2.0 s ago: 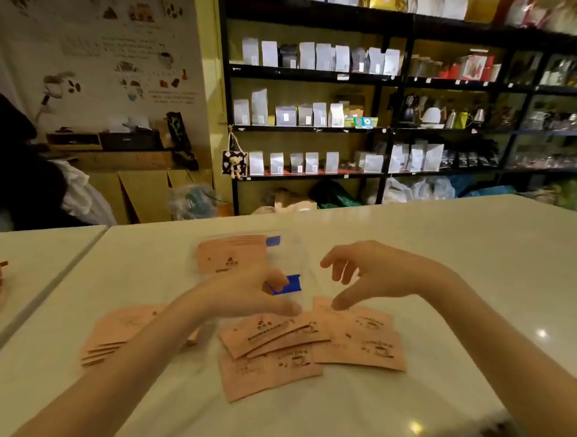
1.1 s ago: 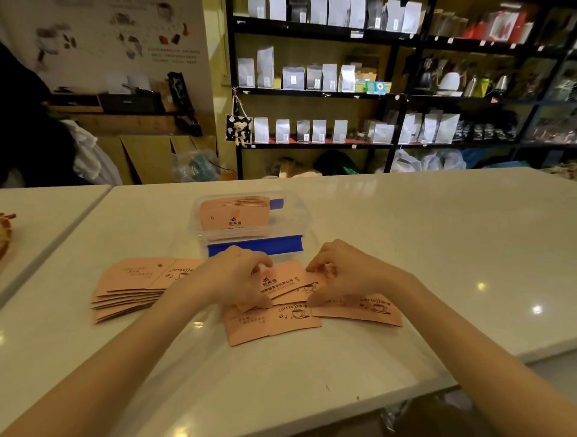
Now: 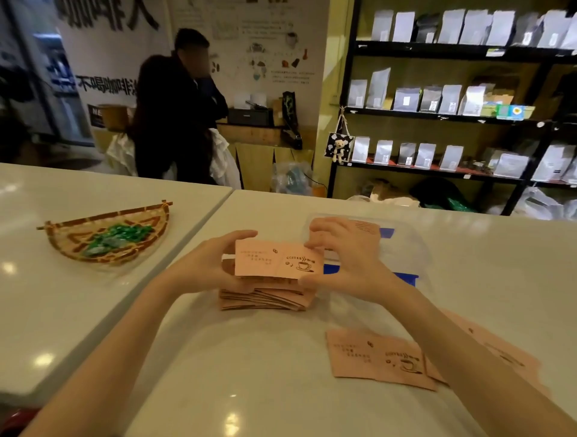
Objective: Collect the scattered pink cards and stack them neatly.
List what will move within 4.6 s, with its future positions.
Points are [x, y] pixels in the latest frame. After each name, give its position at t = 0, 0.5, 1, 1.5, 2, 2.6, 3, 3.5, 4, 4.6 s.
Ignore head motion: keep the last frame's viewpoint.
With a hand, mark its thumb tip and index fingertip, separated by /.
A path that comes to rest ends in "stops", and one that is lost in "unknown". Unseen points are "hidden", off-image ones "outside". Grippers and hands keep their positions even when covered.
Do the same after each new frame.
pink card with coffee cup print: [279, 259] [273, 277] [264, 280] [264, 280] [264, 280] [264, 280] hidden hidden hidden hidden
pink card with coffee cup print: [380, 358] [380, 358] [380, 358] [380, 358] [379, 355] [298, 260] [271, 275] hidden hidden hidden
pink card with coffee cup print: [482, 369] [482, 369] [482, 369] [482, 369] [483, 369] [357, 251] [284, 249] [273, 271] [284, 272] [284, 272]
left hand: [254, 288]/[261, 230] [257, 300]/[262, 245] [364, 311]/[362, 242] [416, 404]/[412, 318] [393, 378]/[389, 327] [301, 278]/[298, 236] [269, 289]/[273, 245] [264, 291]/[259, 234] [333, 275]/[335, 255] [484, 364]/[484, 307]
right hand: [296, 279]/[298, 243] [288, 292]/[289, 262] [367, 300]/[358, 246] [472, 405]/[462, 328] [469, 387]/[460, 333] [352, 262]/[354, 222] [278, 258]/[282, 227] [266, 278]/[274, 253] [337, 260]/[332, 232] [501, 358]/[507, 307]

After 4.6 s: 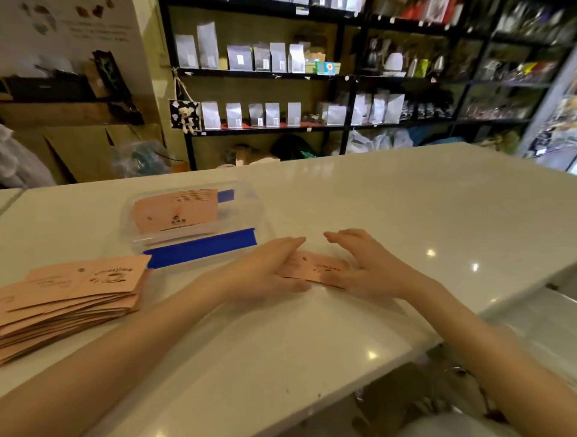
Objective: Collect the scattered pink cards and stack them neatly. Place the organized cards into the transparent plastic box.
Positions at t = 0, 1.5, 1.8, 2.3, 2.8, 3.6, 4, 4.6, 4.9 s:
stack of pink cards: [68, 308] [68, 308] [68, 308] [68, 308] [80, 306] [77, 313] [171, 281] [192, 286] [193, 286]
pink card with coffee cup print: [314, 268] [76, 230] [24, 274] [44, 291] [58, 297] [58, 337] hidden hidden hidden
left hand: [312, 283]/[308, 236] [80, 253]/[88, 208] [26, 295]/[39, 251] [32, 317]/[48, 259] [37, 305]/[45, 286] [36, 349]/[42, 293] [156, 310]/[148, 259] [168, 312]/[163, 258] [168, 331]/[167, 258]
right hand: [322, 273]/[324, 230] [122, 247]/[122, 210] [63, 288]/[74, 248] [59, 289]/[69, 254] [64, 302]/[89, 282] [92, 325]/[89, 278] [178, 291]/[177, 252] [211, 305]/[203, 244] [221, 309]/[216, 255]

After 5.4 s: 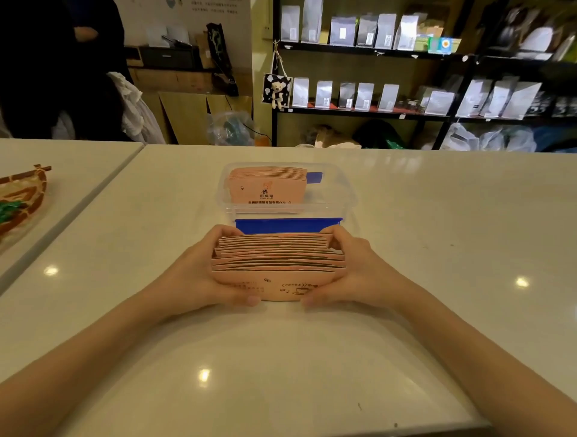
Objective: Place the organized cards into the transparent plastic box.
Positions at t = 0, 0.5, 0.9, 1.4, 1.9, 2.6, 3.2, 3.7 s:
stack of pink cards: [279, 266] [279, 266] [279, 266] [278, 265] [267, 142] [271, 196] stops
left hand: [259, 308]/[253, 239] [264, 299]/[263, 239] [262, 295]/[260, 242] [254, 290]/[261, 247] [241, 164]/[244, 129] [250, 209]/[251, 185] [248, 207]/[249, 185] [242, 204]/[243, 185]
right hand: [297, 303]/[303, 243] [303, 295]/[304, 235] [301, 290]/[303, 235] [303, 285]/[301, 242] [293, 151]/[292, 116] [283, 202]/[288, 184] [284, 205]/[282, 181] [285, 198]/[281, 177]

